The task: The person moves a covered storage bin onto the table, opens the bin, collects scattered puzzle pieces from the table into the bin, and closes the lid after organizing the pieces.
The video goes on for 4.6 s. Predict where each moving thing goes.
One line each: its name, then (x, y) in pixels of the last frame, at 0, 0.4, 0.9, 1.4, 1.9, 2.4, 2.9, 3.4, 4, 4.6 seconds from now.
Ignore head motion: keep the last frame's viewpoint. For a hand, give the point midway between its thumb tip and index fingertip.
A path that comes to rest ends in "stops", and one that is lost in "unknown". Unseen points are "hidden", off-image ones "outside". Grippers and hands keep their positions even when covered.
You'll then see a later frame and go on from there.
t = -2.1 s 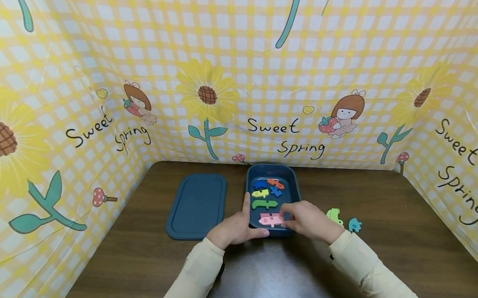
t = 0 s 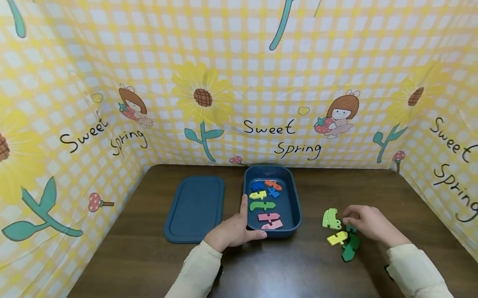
teal puzzle piece: (351, 228) (355, 226) (355, 224) (354, 223) (353, 219) (346, 215) (343, 212) (339, 209) (334, 207) (328, 204)
right hand: (332, 219) (342, 224) (347, 224) (349, 224) (347, 220) (340, 218) (336, 215) (332, 213) (327, 210) (322, 208)

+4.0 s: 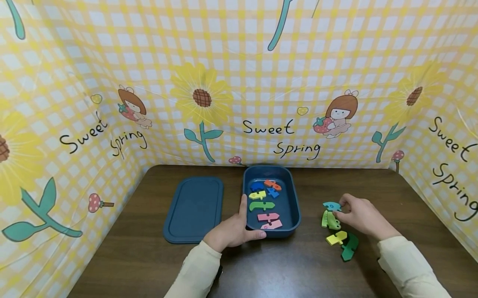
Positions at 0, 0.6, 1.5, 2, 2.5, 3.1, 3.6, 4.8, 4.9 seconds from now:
teal puzzle piece: (332, 206) (327, 204) (316, 200) (310, 198) (303, 197) (293, 195) (288, 196) (281, 195) (281, 195)
right hand: (326, 210) (322, 208) (312, 204) (305, 202) (298, 199) (288, 198) (284, 198) (277, 197) (277, 197)

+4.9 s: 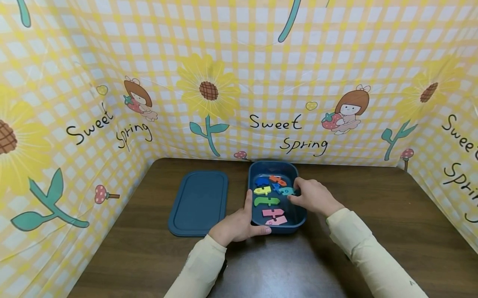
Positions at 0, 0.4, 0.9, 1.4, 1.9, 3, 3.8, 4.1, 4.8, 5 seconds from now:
dark green puzzle piece: (356, 250) (356, 250) (356, 250) (356, 250) (356, 250) (364, 244) (363, 247) (364, 246) stops
right hand: (282, 194) (282, 194) (282, 192) (293, 186) (319, 197) (341, 238) (343, 244) stops

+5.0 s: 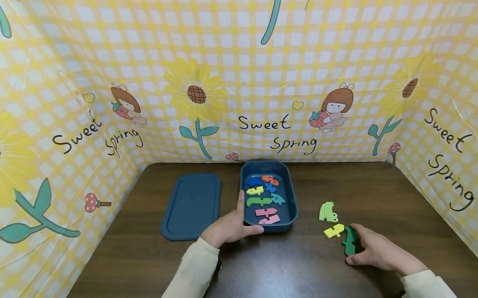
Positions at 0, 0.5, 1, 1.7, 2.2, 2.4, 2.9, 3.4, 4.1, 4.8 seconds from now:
dark green puzzle piece: (350, 241) (351, 240) (346, 236) (331, 223) (322, 217) (319, 213) (311, 208) (301, 204) (292, 202) (288, 201)
right hand: (338, 238) (339, 239) (333, 235) (319, 222) (309, 216) (307, 213) (299, 208) (289, 204) (282, 202) (277, 200)

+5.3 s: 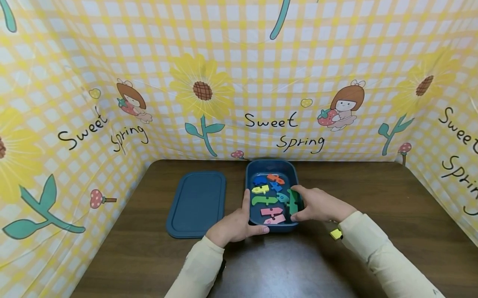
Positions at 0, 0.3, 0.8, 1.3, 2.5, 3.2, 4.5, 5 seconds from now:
yellow puzzle piece: (336, 234) (336, 234) (336, 234) (336, 234) (336, 234) (342, 232) (349, 233) (346, 228)
right hand: (281, 201) (282, 202) (282, 201) (283, 200) (329, 214) (332, 232) (336, 231) (333, 226)

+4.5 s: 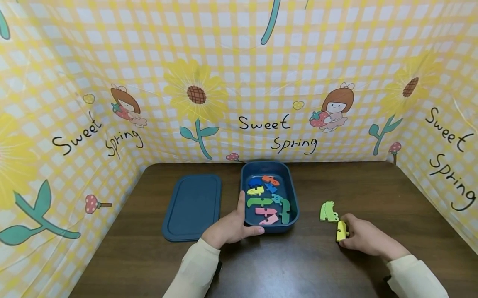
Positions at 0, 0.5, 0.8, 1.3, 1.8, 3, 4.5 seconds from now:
yellow puzzle piece: (341, 231) (338, 226) (335, 221) (322, 213) (312, 209) (297, 200) (286, 189)
right hand: (330, 230) (326, 225) (323, 220) (312, 213) (302, 209) (287, 200) (276, 189)

